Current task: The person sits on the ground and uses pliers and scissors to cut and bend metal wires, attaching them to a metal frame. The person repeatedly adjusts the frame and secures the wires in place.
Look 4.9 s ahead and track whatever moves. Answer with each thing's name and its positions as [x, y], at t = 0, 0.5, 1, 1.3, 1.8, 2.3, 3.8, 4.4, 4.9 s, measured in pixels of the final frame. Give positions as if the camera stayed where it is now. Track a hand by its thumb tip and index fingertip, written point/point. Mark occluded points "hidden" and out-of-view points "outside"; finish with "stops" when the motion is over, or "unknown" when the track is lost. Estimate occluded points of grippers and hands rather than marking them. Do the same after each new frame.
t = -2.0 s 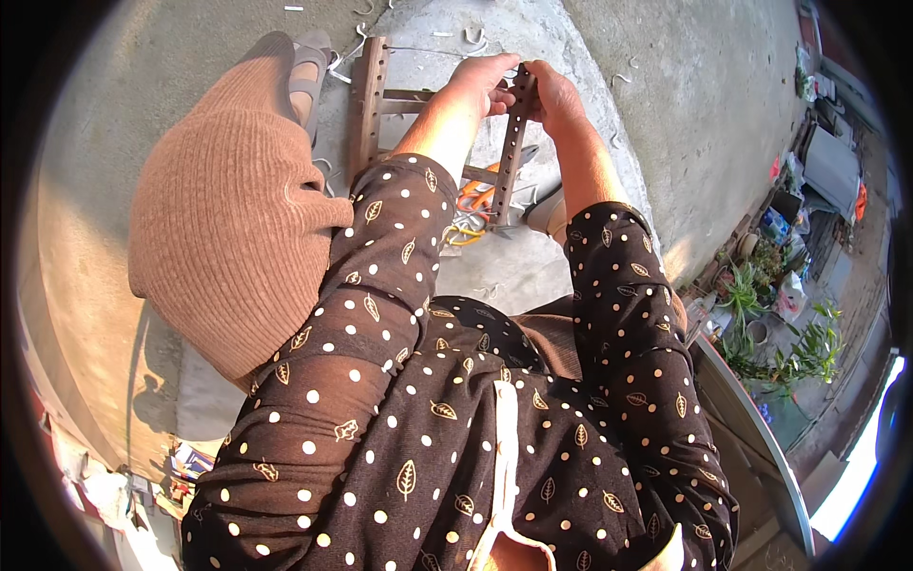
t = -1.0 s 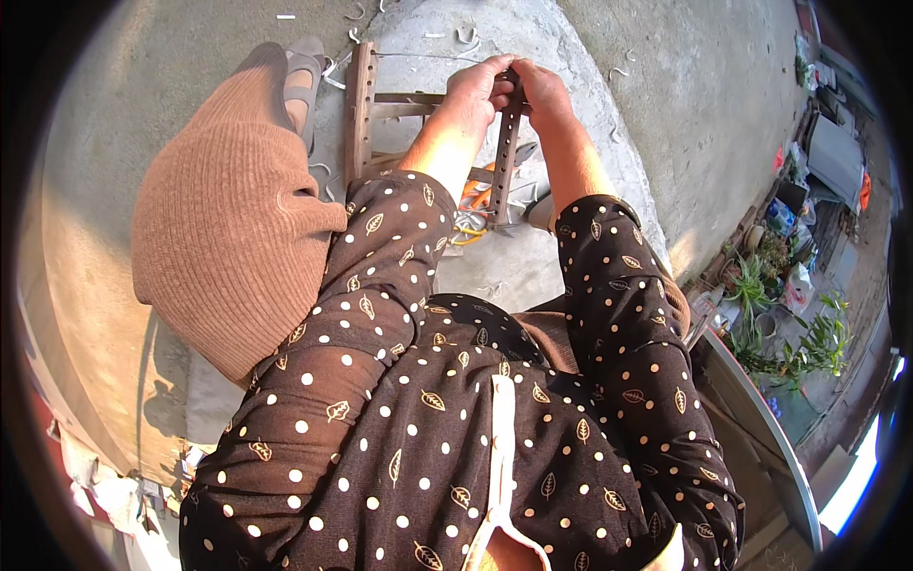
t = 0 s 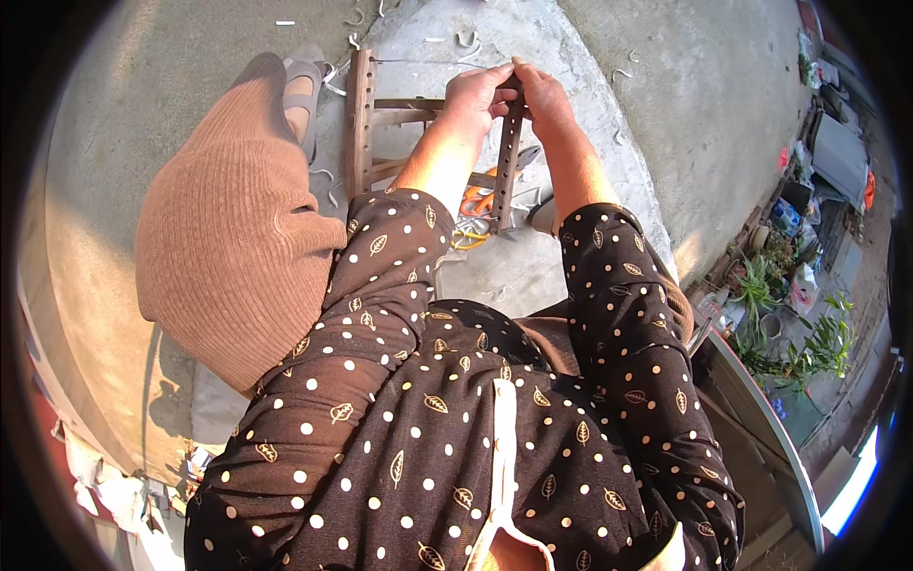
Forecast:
brown folding stool frame: [428, 137] [424, 138] [431, 140] [431, 140] [431, 140] [431, 140] [431, 140] [427, 138] [428, 116]
orange-handled pliers: [494, 177] [494, 177] [494, 177] [494, 177] [503, 170] [524, 172] [563, 293] [505, 246] [708, 271]
left hand: [510, 67]/[507, 72] [504, 62]/[501, 70] [478, 64]/[475, 81] outside [537, 27]/[519, 30] [591, 11]/outside outside [398, 98]/[354, 79] [512, 155]/[469, 105]
right hand: [516, 62]/[505, 78] [514, 59]/[503, 75] [543, 79]/[525, 91] [522, 168]/[526, 175] [488, 178]/[492, 191] [512, 170]/[510, 177] [522, 218]/[505, 200] [478, 217]/[475, 213] [658, 195]/[650, 184]

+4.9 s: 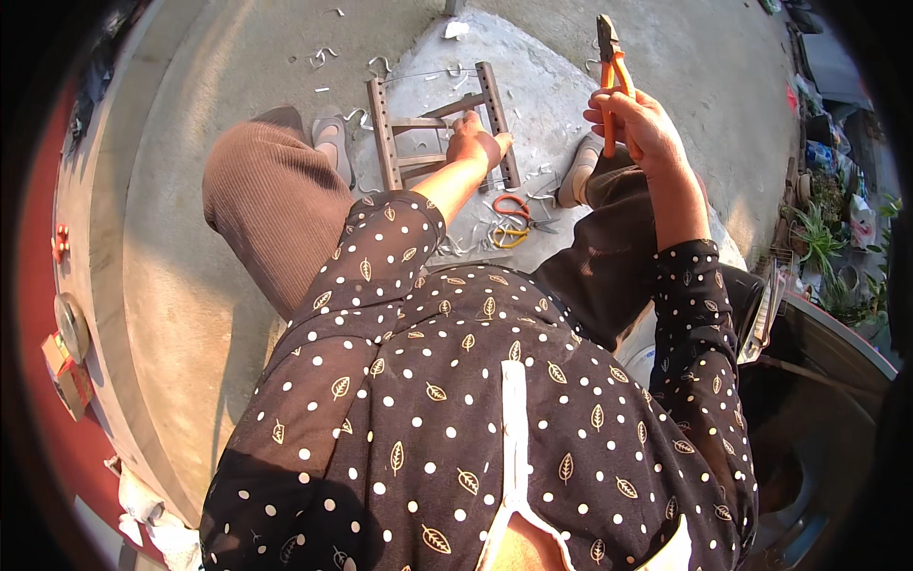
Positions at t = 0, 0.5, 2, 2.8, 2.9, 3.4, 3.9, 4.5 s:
brown folding stool frame: [439, 131] [427, 133] [518, 100] [473, 123] stops
orange-handled pliers: [615, 79] [672, 73] [685, 143] [607, 154] [595, 176] [542, 211] [524, 212] [523, 213]
left hand: [509, 138]/[466, 114] [499, 149]/[466, 130] [484, 137]/[500, 132] [426, 151]/[430, 124] [441, 167]/[422, 159] [470, 179]/[467, 180] [472, 181]/[469, 178] [476, 177]/[476, 179]
right hand: [602, 95]/[598, 96] [635, 75]/[615, 76] [641, 101]/[637, 105] [585, 189]/[585, 187] [584, 212]/[585, 211] [534, 248]/[539, 246] [516, 249]/[512, 249] [511, 251]/[505, 248]

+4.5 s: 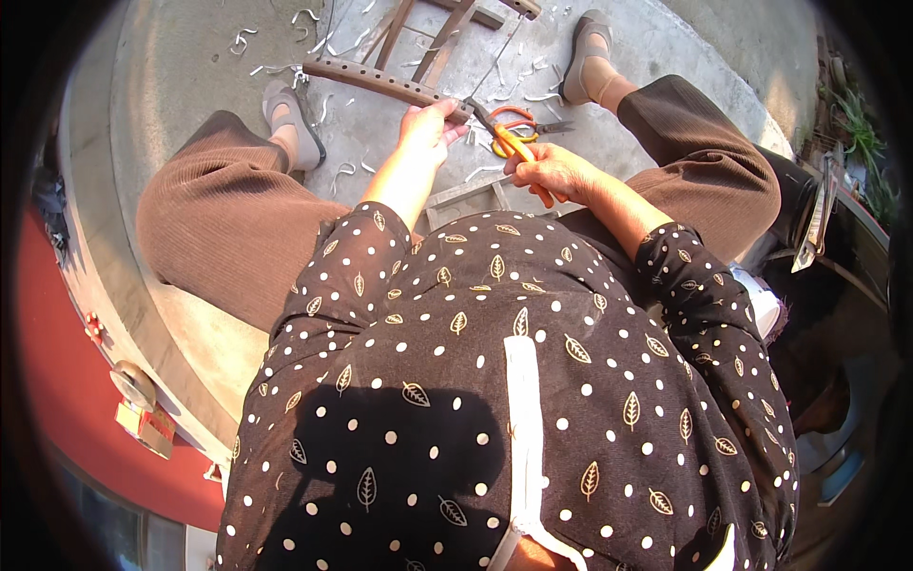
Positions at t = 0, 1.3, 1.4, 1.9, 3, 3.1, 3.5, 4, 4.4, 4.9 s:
orange-handled pliers: [508, 141] [512, 140] [514, 140] [520, 141] [502, 135] [504, 135] [498, 128] [497, 128] [504, 130] [525, 134]
right hand: [514, 179]/[507, 174] [519, 176]/[508, 165] [519, 176]/[508, 165] [522, 177]/[513, 168] [501, 160]/[496, 163] [502, 160]/[498, 163] [502, 164]/[508, 157] [498, 162]/[513, 161] [502, 149]/[509, 150] [521, 161]/[520, 162]

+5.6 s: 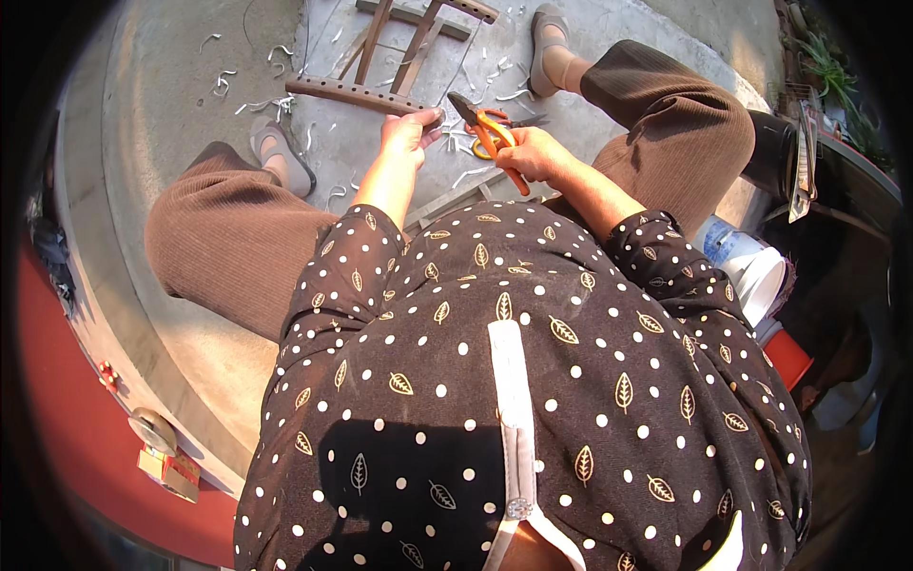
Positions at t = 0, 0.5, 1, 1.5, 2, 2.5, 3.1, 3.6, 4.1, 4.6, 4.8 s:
orange-handled pliers: [489, 136] [479, 141] [477, 138] [480, 141] [473, 136] [474, 136] [472, 121] [469, 129] [499, 133] stops
right hand: [499, 162]/[500, 162] [497, 177]/[494, 168] [497, 176]/[495, 166] [495, 176]/[496, 169] [492, 168]/[483, 148] [480, 166]/[481, 165] [500, 145]/[503, 127] [492, 168]/[496, 160] [506, 174]/[504, 168] [512, 168]/[513, 156] [508, 161]/[508, 155]

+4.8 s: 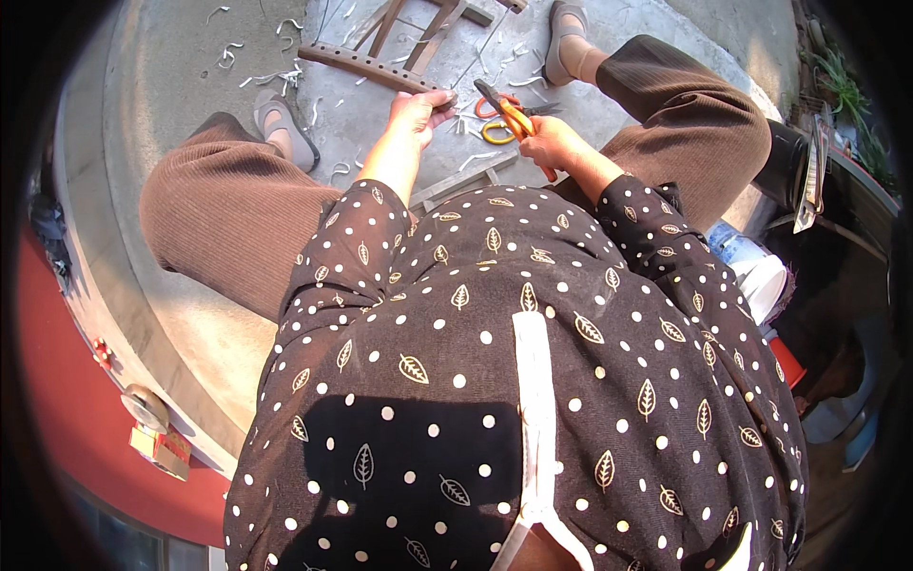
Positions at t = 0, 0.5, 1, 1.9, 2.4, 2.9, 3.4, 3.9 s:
orange-handled pliers: [512, 118] [500, 103] [481, 99] [496, 104] [490, 102] [480, 95] [510, 90] [475, 103]
left hand: [448, 91]/[447, 89] [440, 94]/[438, 93] [427, 95]/[428, 94] [430, 95]/[424, 92] [435, 93]/[430, 93] stops
right hand: [524, 146]/[524, 140] [518, 133]/[518, 132] [511, 128]/[504, 122] [515, 135]/[500, 119] [515, 133]/[500, 116] [514, 122]/[497, 109] [527, 125]/[520, 113] [507, 135]/[497, 124]

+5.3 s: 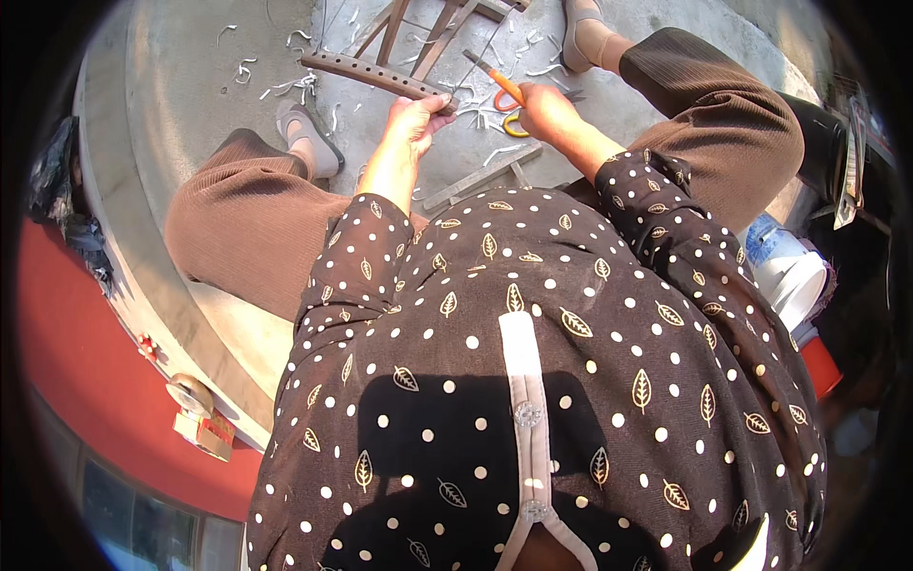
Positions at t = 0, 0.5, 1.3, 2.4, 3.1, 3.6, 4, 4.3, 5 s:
brown folding stool frame: [414, 34] [411, 33] [420, 32] [419, 32] [429, 26] [432, 41] [428, 26] [421, 28] [440, 20]
orange-handled pliers: [501, 80] [483, 106] [503, 76] [517, 103] stops
left hand: [445, 97]/[444, 96] [443, 100]/[445, 97] [447, 99]/[446, 97] [417, 72]/[412, 74] [383, 51]/[382, 70] [396, 59]/[390, 78] [354, 67]/[341, 90] [333, 48]/[315, 42] [415, 93]/[412, 97]
right hand: [526, 118]/[514, 107] [523, 133]/[510, 124] [527, 114]/[522, 101] [474, 66]/[479, 78] outside/[537, 14] [541, 8]/[533, 16] outside/[536, 8] outside/[527, 7] outside

